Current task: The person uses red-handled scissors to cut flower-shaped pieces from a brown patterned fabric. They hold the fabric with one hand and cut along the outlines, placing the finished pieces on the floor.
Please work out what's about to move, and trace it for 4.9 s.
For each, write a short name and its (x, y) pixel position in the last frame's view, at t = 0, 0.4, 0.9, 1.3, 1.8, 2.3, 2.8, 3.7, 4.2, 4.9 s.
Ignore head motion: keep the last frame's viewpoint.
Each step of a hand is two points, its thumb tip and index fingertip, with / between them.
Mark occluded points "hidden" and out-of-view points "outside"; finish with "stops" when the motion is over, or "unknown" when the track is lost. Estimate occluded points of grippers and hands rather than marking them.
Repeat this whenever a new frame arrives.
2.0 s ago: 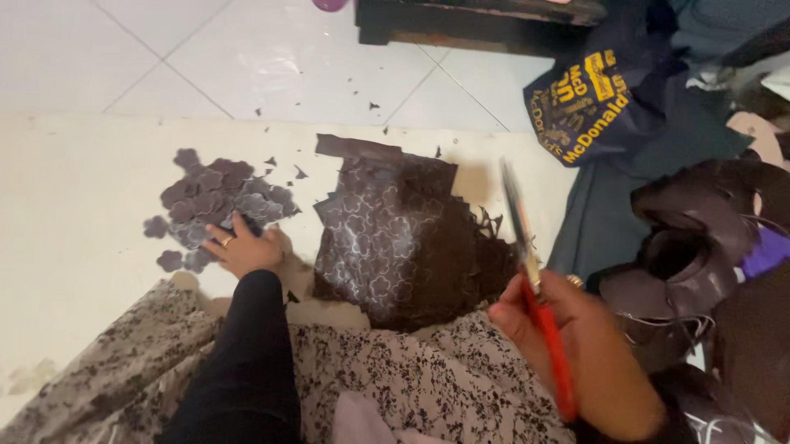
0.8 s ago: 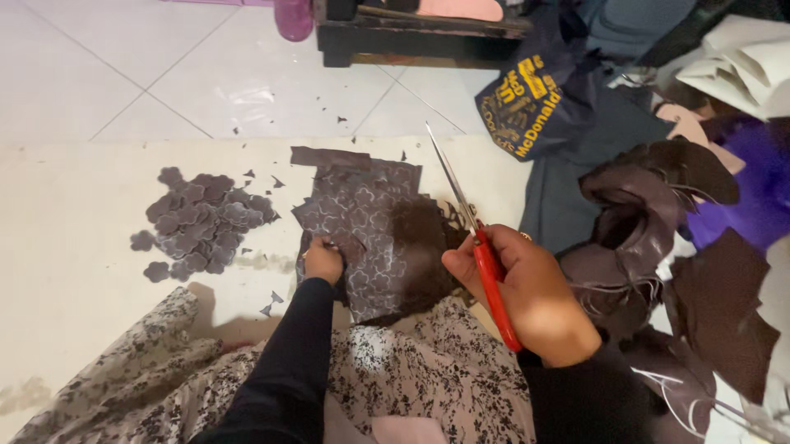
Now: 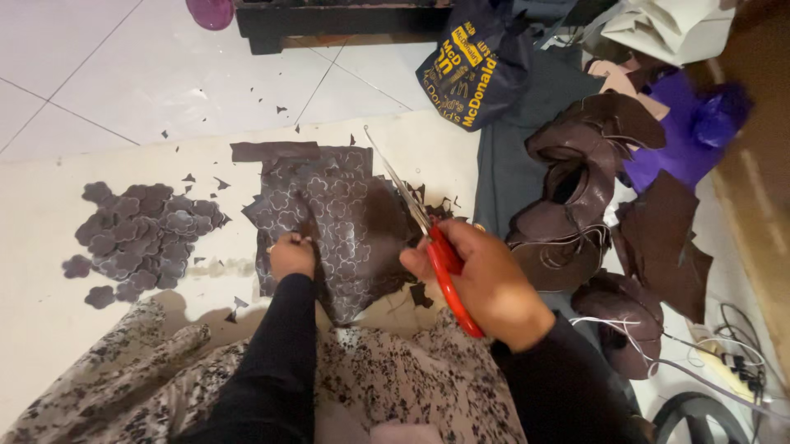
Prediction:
red-handled scissors: (432, 232) (416, 186) (455, 90) (448, 94) (445, 115) (398, 167) (398, 155) (392, 153) (388, 157) (392, 160)
brown fabric strip with flower outlines: (306, 224) (323, 211) (382, 89) (349, 91) (339, 77) (320, 3) (332, 6) (319, 24) (312, 21) outside
left hand: (308, 233)/(299, 236) (321, 206)/(315, 212) (367, 98)/(361, 99) (346, 117)/(355, 121) (356, 117)/(368, 127) (346, 66)/(346, 63) (369, 65)/(366, 70) (368, 72)/(360, 112) (359, 66)/(353, 96) (347, 61)/(342, 57)
right hand: (405, 259)/(422, 258) (392, 203)/(398, 211) (401, 110)/(422, 113) (382, 136)/(412, 127) (387, 152)/(412, 150) (387, 186)/(371, 198) (383, 166)/(369, 184) (376, 155)/(353, 183) (371, 161)/(360, 201) (376, 169)/(384, 212)

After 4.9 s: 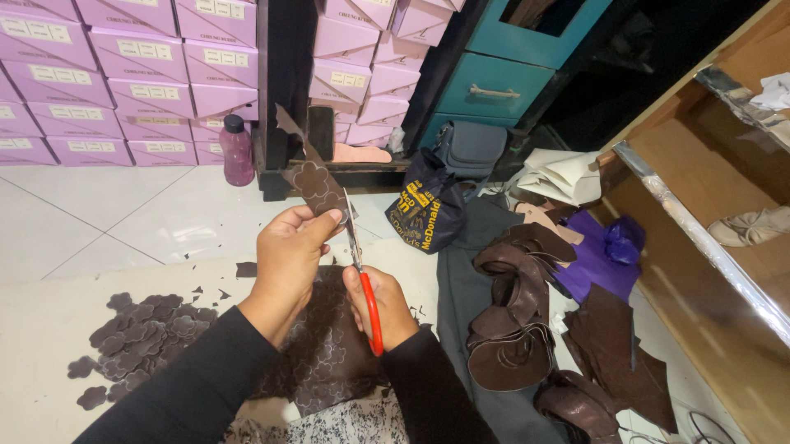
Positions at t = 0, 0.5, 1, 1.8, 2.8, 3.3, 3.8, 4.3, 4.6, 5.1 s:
brown fabric strip with flower outlines: (317, 187) (328, 193) (325, 192) (322, 193) (317, 220) (318, 219) (321, 222) (318, 218) (316, 214) (312, 204)
left hand: (334, 214)/(331, 212) (343, 221)/(340, 218) (341, 221)/(339, 218) (339, 221)/(335, 214) (346, 228)/(345, 229) (348, 230)/(346, 234) (346, 233)/(345, 242) (344, 228)/(345, 235) (342, 227)/(343, 229) (332, 224)/(328, 217)

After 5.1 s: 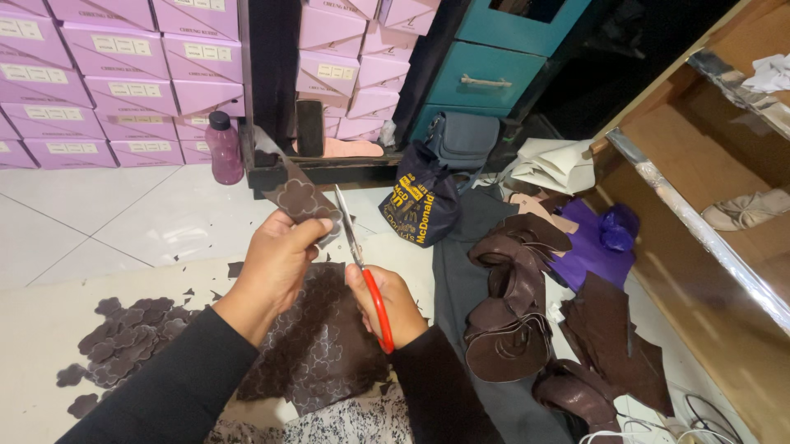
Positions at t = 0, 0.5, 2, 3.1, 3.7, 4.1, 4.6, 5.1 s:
brown fabric strip with flower outlines: (304, 201) (319, 204) (335, 199) stops
left hand: (325, 221)/(321, 214) (323, 221)/(327, 224) (324, 225)/(325, 231) (325, 228)/(327, 234) (332, 230)/(331, 225) (334, 229)/(332, 228) stops
right hand: (354, 266)/(360, 298) (348, 278)/(347, 298) (346, 278)/(348, 302) (345, 282)/(342, 297) (352, 275)/(351, 296) stops

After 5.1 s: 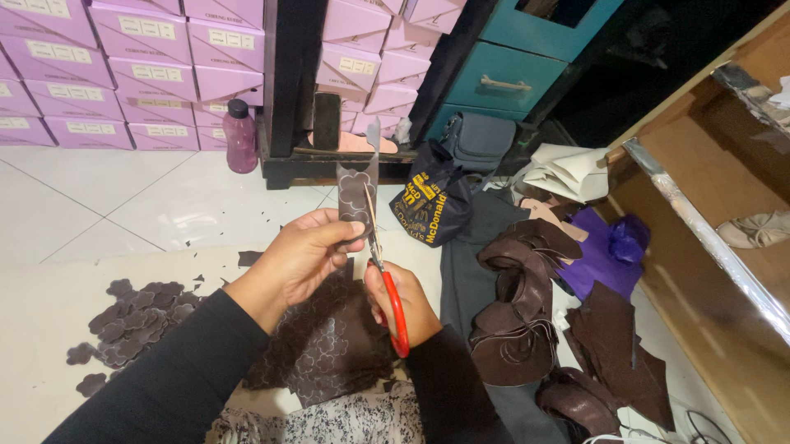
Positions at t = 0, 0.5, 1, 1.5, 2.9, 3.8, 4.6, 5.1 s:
left hand: (356, 227)/(351, 226) (354, 228)/(349, 226) (357, 228)/(356, 226) (356, 222)/(356, 219) (347, 223)/(351, 226) (351, 215)/(353, 222) (342, 219)/(344, 222) (343, 210)/(346, 212)
right hand: (370, 268)/(370, 292) (370, 270)/(374, 295) (376, 284)/(365, 295) (369, 269)/(372, 294) (365, 274)/(365, 291) (366, 267)/(360, 290) (363, 276)/(372, 297) (361, 268)/(372, 290)

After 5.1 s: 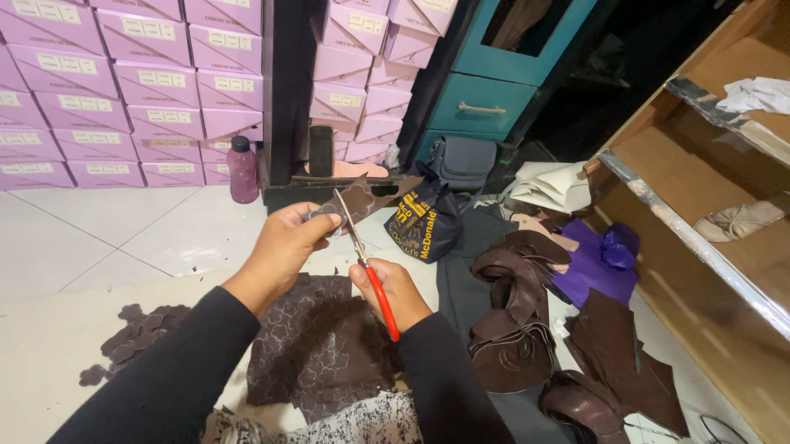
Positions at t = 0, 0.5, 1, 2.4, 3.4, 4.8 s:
brown fabric strip with flower outlines: (353, 202) (366, 204) (358, 211) (356, 218) (354, 214) (365, 218)
left hand: (335, 217)/(337, 219) (345, 216)/(353, 210) (337, 221)/(345, 216) (335, 218)/(344, 218) (328, 214)/(339, 215) (341, 221)/(351, 216)

